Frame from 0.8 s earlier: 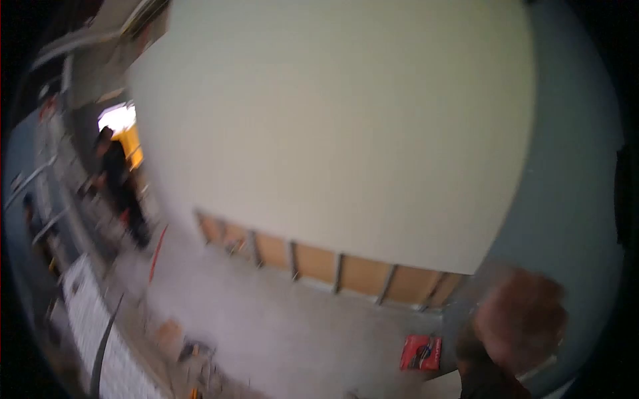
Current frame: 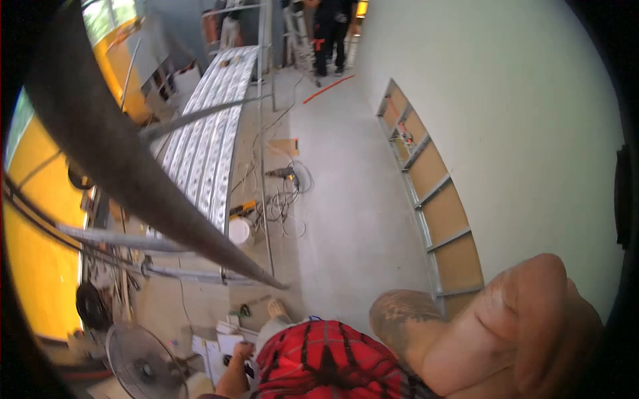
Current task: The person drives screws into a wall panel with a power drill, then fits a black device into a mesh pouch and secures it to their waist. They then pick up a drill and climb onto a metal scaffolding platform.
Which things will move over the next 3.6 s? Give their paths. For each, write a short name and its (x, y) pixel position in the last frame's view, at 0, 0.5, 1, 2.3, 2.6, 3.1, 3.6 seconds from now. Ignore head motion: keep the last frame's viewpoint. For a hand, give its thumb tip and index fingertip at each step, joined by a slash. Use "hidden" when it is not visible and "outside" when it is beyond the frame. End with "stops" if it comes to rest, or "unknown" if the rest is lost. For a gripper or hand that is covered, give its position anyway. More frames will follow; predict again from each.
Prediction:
metal scaffolding with perforated plank: (208, 140) (208, 140) (208, 140) (147, 142) (126, 166) (127, 174) (145, 174)
left hand: (254, 350)/(253, 347) (260, 337)/(258, 341) (231, 335)/(234, 335) (158, 269)/(161, 266) (170, 270)/(173, 268) (173, 279)/(178, 274) (180, 277)/(182, 274)
right hand: (469, 292)/(506, 292) outside (322, 269)/(298, 287) (238, 275)/(241, 269) (283, 275)/(275, 247) (329, 256)/(310, 230) (355, 235)/(345, 207)

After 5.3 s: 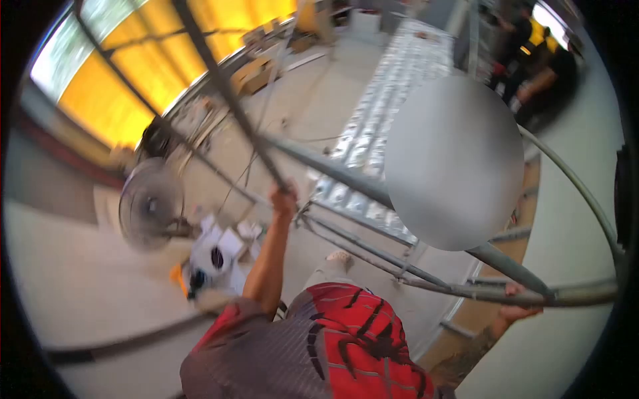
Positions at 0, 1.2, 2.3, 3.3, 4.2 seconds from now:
metal scaffolding with perforated plank: (384, 130) (379, 133) (365, 135) (262, 106) (261, 87)
left hand: (275, 180)/(284, 186) (289, 217)/(300, 232) (230, 267)/(234, 266) (190, 224)/(192, 224) (207, 260)/(210, 263)
right hand: (524, 307)/(523, 290) (560, 283)/(554, 265) (522, 290)/(542, 284) (221, 109)/(241, 107) (225, 172)/(237, 163)

